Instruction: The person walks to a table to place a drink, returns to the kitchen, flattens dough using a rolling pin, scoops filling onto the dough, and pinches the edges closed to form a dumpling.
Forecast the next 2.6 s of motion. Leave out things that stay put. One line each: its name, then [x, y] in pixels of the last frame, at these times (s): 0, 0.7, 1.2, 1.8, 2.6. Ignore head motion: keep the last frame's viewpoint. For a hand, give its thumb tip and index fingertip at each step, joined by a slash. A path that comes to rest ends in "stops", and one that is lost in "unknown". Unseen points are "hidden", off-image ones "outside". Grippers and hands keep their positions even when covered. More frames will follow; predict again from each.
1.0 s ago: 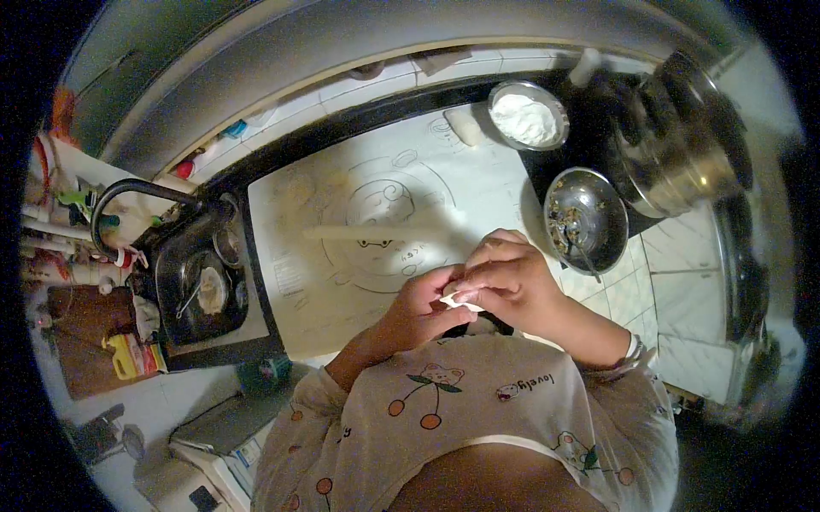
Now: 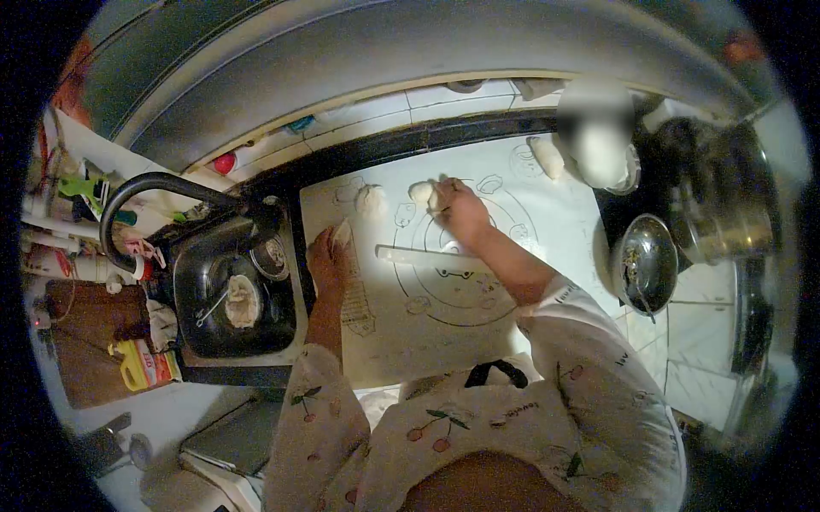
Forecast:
white rolling pin: [433, 260] [431, 258] [433, 259] [447, 249] [439, 291]
small piece of dough: [434, 200] [439, 307] [443, 313] stops
left hand: [340, 242]/[330, 230] [443, 307]/[441, 302] [426, 304]/[421, 300] [464, 277]/[430, 248] [383, 302]/[389, 316]
right hand: [442, 208]/[438, 184] [486, 287]/[486, 254] [491, 291]/[492, 258] [509, 259]/[508, 258] [490, 312]/[490, 296]

